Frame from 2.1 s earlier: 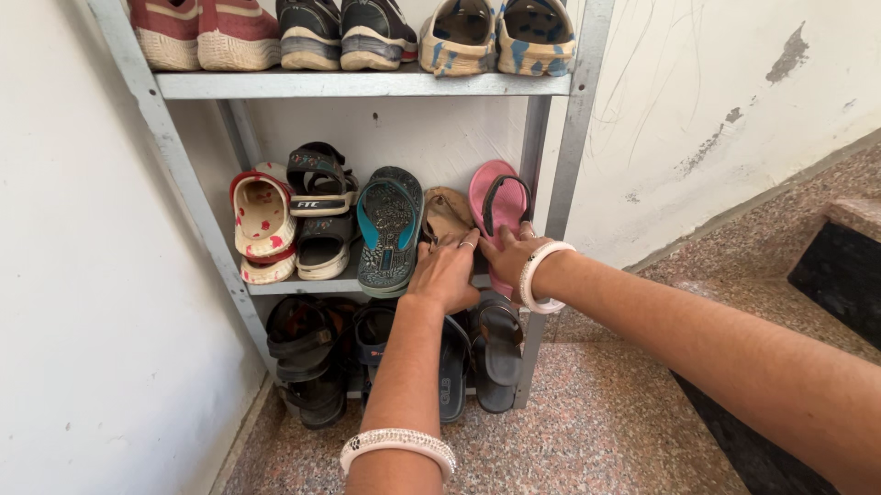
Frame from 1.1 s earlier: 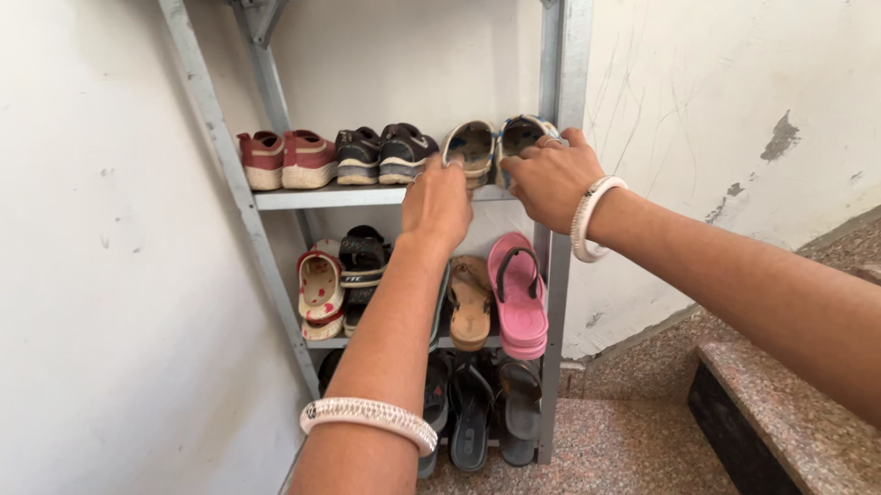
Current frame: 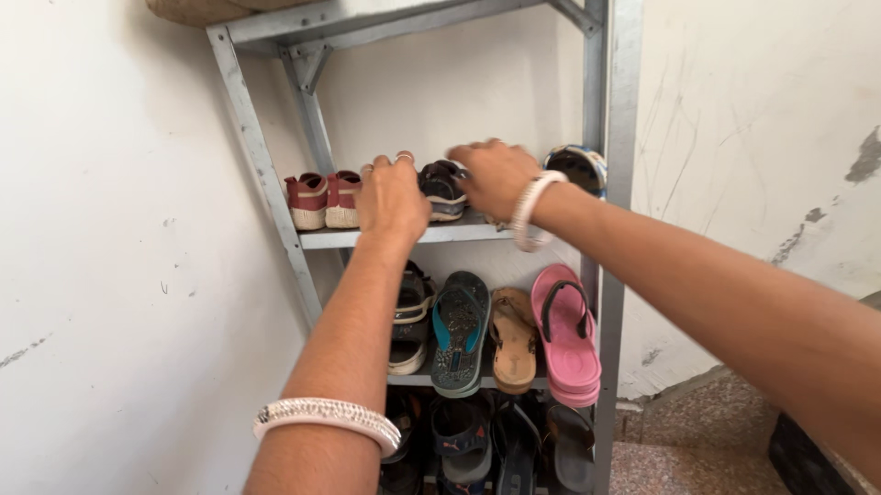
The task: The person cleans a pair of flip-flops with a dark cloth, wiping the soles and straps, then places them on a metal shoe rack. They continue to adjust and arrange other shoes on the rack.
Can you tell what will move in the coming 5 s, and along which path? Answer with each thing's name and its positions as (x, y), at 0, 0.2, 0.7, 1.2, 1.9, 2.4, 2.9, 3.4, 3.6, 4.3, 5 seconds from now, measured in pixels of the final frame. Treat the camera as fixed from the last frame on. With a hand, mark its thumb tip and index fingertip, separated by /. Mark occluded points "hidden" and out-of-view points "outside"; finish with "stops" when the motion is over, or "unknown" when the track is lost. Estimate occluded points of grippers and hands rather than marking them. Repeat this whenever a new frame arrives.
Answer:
small black sneaker: (395, 184) (392, 179) (373, 198) (398, 190) (380, 163) stops
small black sneaker: (442, 190) (428, 187) (449, 193) (444, 190) (425, 147) stops
small red shoe: (307, 199) (307, 199) (307, 199) (307, 199) (307, 199) (304, 199) (301, 198) (312, 199) (315, 199) (276, 163) (276, 163)
small red shoe: (343, 199) (343, 199) (343, 199) (343, 199) (332, 194) (325, 190) (334, 194) (336, 191) (338, 191) (329, 161) (329, 161)
left hand: (414, 197)/(407, 167) (411, 210)/(402, 165) (427, 200)/(421, 167) (380, 204)/(379, 168) (363, 187)/(359, 155) (299, 192)/(300, 187) (300, 180)/(309, 189) (303, 190)/(312, 185) (305, 188)/(313, 185) (348, 205)/(365, 177) (452, 174)/(456, 146)
right hand: (459, 183)/(451, 156) (427, 192)/(421, 160) (450, 180)/(429, 167) (440, 183)/(430, 168) (426, 178)/(409, 153) (329, 183)/(324, 173) (336, 187)/(333, 179) (343, 183)/(335, 177) (344, 183)/(337, 176) (411, 185)/(387, 173) (504, 170)/(508, 152)

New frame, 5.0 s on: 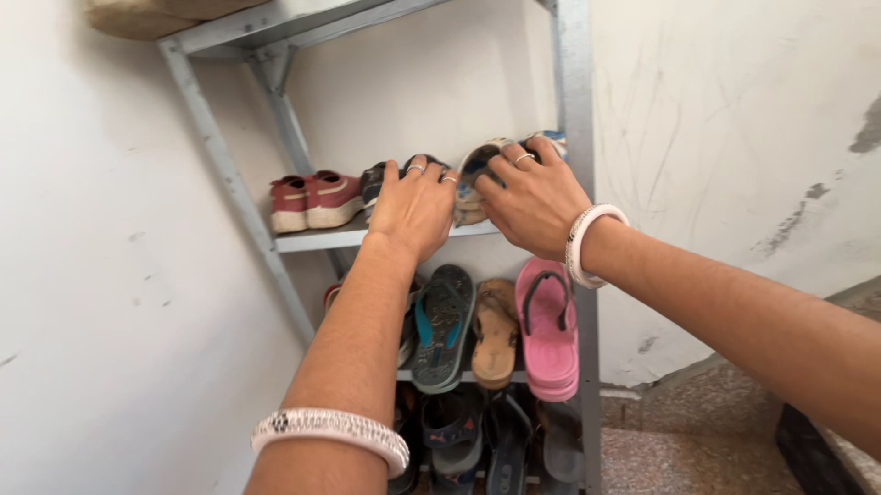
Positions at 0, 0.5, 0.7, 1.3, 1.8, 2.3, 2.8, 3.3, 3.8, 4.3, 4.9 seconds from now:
beige and blue clog: (542, 154) (532, 168) (518, 173) (522, 182) (525, 170) stops
left hand: (442, 212)/(446, 183) (467, 223)/(472, 214) (492, 229)/(477, 205) (473, 232)/(477, 227) (424, 160)/(428, 148) outside outside outside outside outside outside
right hand: (490, 210)/(494, 191) (492, 207)/(509, 198) (489, 211)/(505, 198) (493, 225)/(503, 216) (447, 167)/(451, 146) outside outside outside outside outside outside

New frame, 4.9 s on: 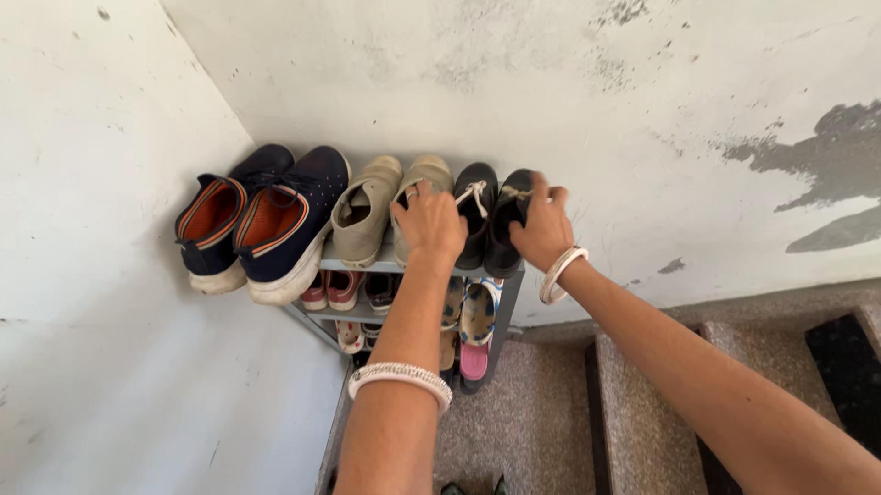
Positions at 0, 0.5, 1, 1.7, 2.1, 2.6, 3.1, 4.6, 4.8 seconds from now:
navy sneaker with orange lining: (220, 220) (220, 220) (220, 220) (220, 220) (220, 220) (220, 220) (202, 222) (212, 213) (208, 213)
navy sneaker with orange lining: (285, 226) (285, 226) (285, 226) (285, 226) (285, 226) (285, 226) (259, 240) (279, 228) (284, 227)
beige canvas shoe: (362, 212) (362, 212) (362, 212) (362, 212) (354, 211) (351, 212) (326, 208) stops
beige canvas shoe: (418, 203) (415, 208) (417, 207) (418, 217) (405, 217) (405, 205) (396, 211) stops
black shoe with white laces: (511, 223) (509, 226) (514, 223) (494, 214) stops
left hand: (459, 224)/(444, 217) (453, 224)/(446, 222) (457, 226)/(445, 226) (391, 199)/(386, 190) (358, 223)/(352, 230) (347, 250)/(345, 234) (204, 241)/(187, 238) (199, 259)/(199, 247) (202, 255)/(192, 238)
right hand: (519, 229)/(537, 183) (521, 226)/(539, 190) (526, 227)/(539, 185) (503, 195)/(502, 163) (398, 231)/(394, 212) (386, 250)/(361, 220) (274, 233)/(277, 190) (295, 217)/(287, 186) (296, 213)/(291, 186)

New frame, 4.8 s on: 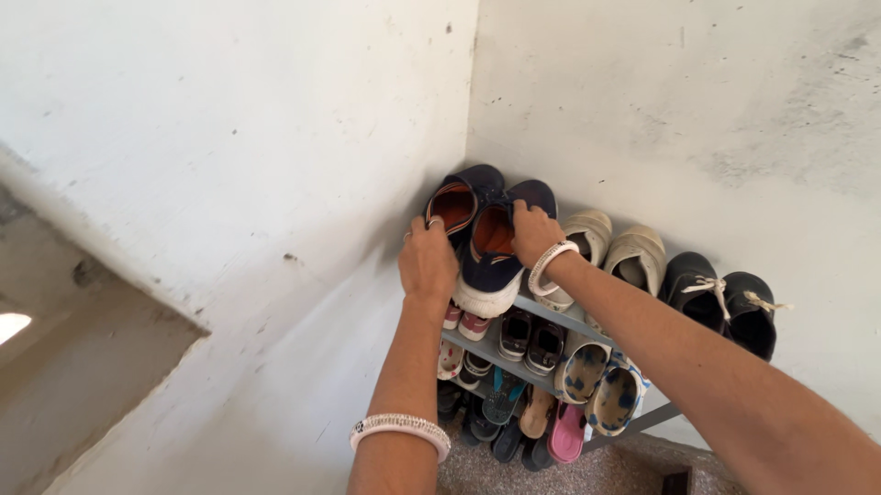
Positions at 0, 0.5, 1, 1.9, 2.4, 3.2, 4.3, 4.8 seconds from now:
beige canvas shoe: (582, 242) (582, 242) (582, 242) (582, 242) (582, 242) (582, 242) (580, 264) (587, 269)
beige canvas shoe: (632, 268) (632, 268) (632, 268) (632, 268) (632, 268) (632, 268) (632, 286) (641, 291)
left hand: (441, 245)/(439, 226) (421, 255)/(418, 214) (423, 261)/(418, 216) (423, 251)/(420, 220) (450, 256)/(475, 224) (484, 281)/(479, 255) (557, 259)/(552, 257) (576, 246)/(566, 234)
right hand: (518, 237)/(522, 211) (513, 234)/(517, 204) (492, 297)/(489, 250) (492, 296)/(496, 249) (525, 277)/(506, 248) (533, 283)/(522, 237) (596, 293)/(603, 253) (654, 283)/(665, 263)

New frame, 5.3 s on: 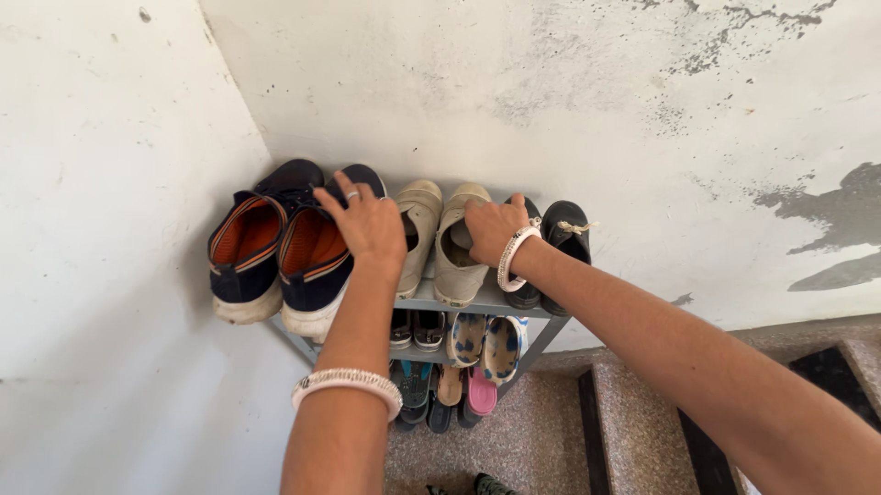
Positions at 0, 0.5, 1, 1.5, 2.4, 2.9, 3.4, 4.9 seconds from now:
black shoe with white laces: (523, 252) (523, 252) (523, 252) (523, 252) (547, 239) (544, 236) (551, 236) (565, 235)
left hand: (385, 225)/(379, 224) (390, 229)/(381, 224) (442, 206)/(426, 199) (464, 245)/(452, 213) (537, 235)/(524, 211) (518, 238)/(509, 207) (521, 230)/(508, 206) (523, 229)/(506, 204)
right hand: (484, 247)/(480, 220) (475, 235)/(475, 213) (535, 232)/(529, 193) (539, 222)/(537, 209) (580, 257)/(576, 203) (584, 235)/(580, 190) (583, 242)/(580, 194) (573, 245)/(591, 205)

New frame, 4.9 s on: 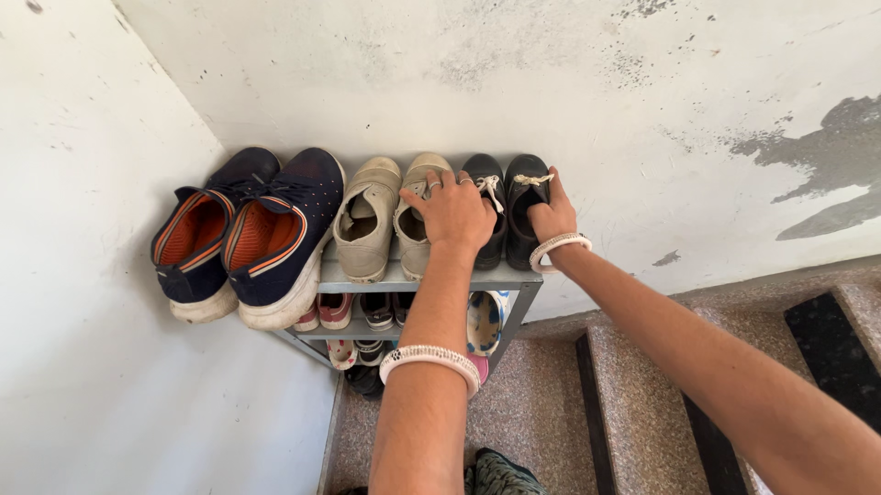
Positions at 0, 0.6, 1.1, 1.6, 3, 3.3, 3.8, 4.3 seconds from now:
black shoe with white laces: (526, 212) (521, 217) (521, 217) (521, 217) (521, 213) (517, 215) (510, 233) (510, 233)
left hand: (477, 202)/(458, 177) (360, 221)/(350, 200) (365, 252)/(366, 235) (454, 204)/(437, 173) (477, 222)/(456, 198) (469, 225)/(450, 197) (435, 235)/(413, 187) (326, 250)/(284, 213)
right hand: (535, 213)/(553, 168) (456, 252)/(429, 219) (423, 272)/(405, 240) (529, 151)/(562, 133) (547, 168)/(546, 165) (548, 166)/(552, 169) (482, 200)/(505, 148) (390, 290)/(355, 243)

